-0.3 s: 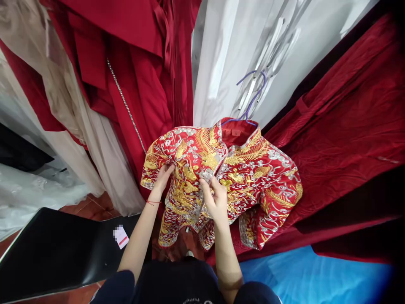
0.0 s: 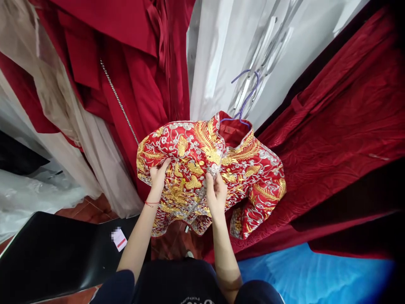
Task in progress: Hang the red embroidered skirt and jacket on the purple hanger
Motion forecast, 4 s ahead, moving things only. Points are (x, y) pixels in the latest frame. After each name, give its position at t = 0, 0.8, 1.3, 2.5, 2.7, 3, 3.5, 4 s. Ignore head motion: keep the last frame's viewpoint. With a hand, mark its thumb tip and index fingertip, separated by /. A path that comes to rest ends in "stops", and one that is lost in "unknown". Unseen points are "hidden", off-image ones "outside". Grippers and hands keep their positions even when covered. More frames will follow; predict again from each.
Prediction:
left hand: (169, 160)/(166, 159) (188, 201)/(173, 192) (181, 204)/(180, 202) (196, 226)/(198, 224) (196, 223)/(199, 221) (197, 221)/(198, 218) (194, 221)/(191, 218) (193, 224)/(190, 221)
right hand: (208, 178)/(207, 187) (218, 191)/(216, 196) (205, 208)/(204, 209) unknown

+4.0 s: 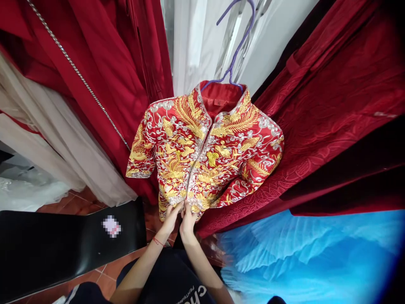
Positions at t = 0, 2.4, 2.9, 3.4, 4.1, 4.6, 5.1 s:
red and gold embroidered jacket: (200, 150) (199, 157) (199, 159) (199, 152) (198, 153) stops
left hand: (184, 203)/(181, 201) (186, 208)/(187, 206) (187, 207)/(188, 207) (169, 193)/(168, 192) unknown
right hand: (187, 201)/(188, 211) (202, 163)/(199, 166) (214, 121)/(207, 131) (251, 136)/(249, 143) (264, 186)/(269, 190) (294, 204)/(294, 219) (250, 126)/(257, 122)

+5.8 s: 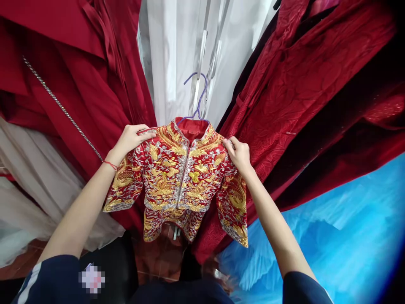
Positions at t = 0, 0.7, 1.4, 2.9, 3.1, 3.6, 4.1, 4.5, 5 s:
left hand: (156, 134)/(149, 137) (153, 147)/(146, 132) (175, 187)/(164, 171) (144, 140)/(136, 145) (139, 148)/(138, 148) (140, 161)/(137, 157) (171, 141)/(161, 135) (172, 143)/(155, 141) (173, 145)/(156, 143)
right hand: (224, 139)/(228, 148) (228, 162)/(237, 156) (200, 193)/(206, 179) (232, 154)/(235, 152) (232, 160)/(233, 154) (227, 171)/(232, 166) (220, 144)/(226, 141) (217, 141)/(224, 143) (193, 147)/(218, 130)

